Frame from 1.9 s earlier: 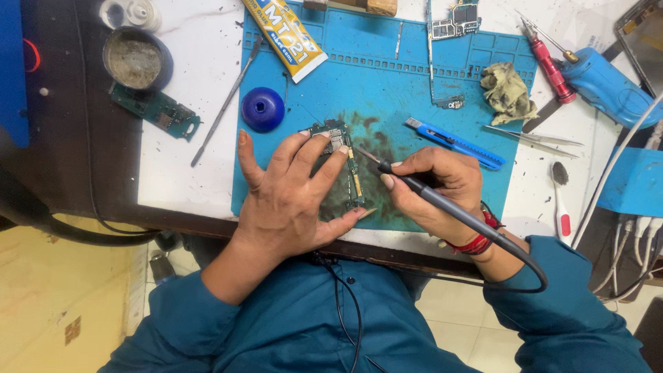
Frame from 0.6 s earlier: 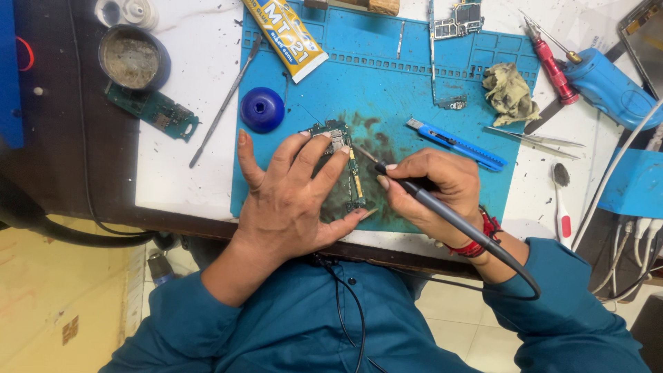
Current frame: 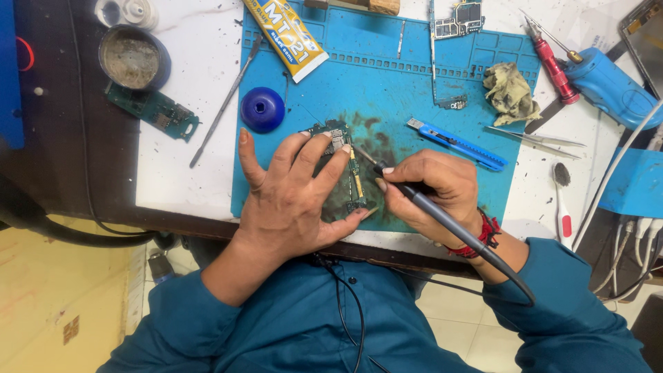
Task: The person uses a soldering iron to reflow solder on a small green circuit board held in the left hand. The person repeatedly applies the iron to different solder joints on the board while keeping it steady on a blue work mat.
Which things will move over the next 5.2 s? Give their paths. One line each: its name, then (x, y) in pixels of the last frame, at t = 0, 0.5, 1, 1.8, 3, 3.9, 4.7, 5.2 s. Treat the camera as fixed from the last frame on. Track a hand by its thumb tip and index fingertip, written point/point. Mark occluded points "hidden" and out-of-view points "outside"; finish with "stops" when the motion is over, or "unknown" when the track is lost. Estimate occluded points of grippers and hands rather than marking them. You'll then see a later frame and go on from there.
grey soldering iron: (431, 208) (445, 193) (439, 205) (438, 207) (431, 209) stops
right hand: (383, 184)/(389, 173) (400, 165)/(410, 154) (391, 175)/(400, 168) (385, 182)/(393, 174) (382, 181)/(390, 175) stops

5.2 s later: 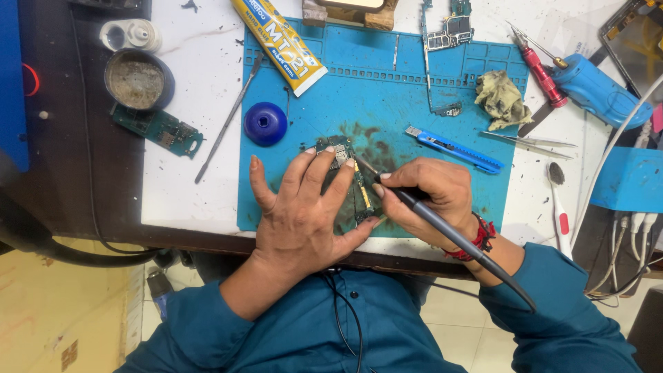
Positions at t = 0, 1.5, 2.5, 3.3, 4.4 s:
grey soldering iron: (430, 217) (426, 210) (425, 209) (475, 215) (414, 248)
left hand: (376, 221)/(347, 166) (375, 221)/(347, 165) (374, 221)/(347, 166) (334, 214)/(347, 175) (346, 197)/(341, 171)
right hand: (380, 189)/(388, 181) (376, 187)/(385, 173) (375, 186)/(384, 172) (420, 184)/(427, 174) (376, 208)/(385, 202)

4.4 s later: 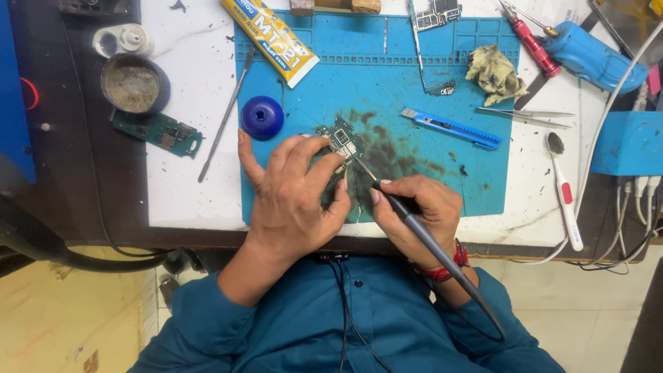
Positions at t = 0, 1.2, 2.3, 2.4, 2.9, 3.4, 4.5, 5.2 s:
right hand: (376, 192)/(385, 185) (373, 195)/(381, 187) (375, 199)/(377, 190) stops

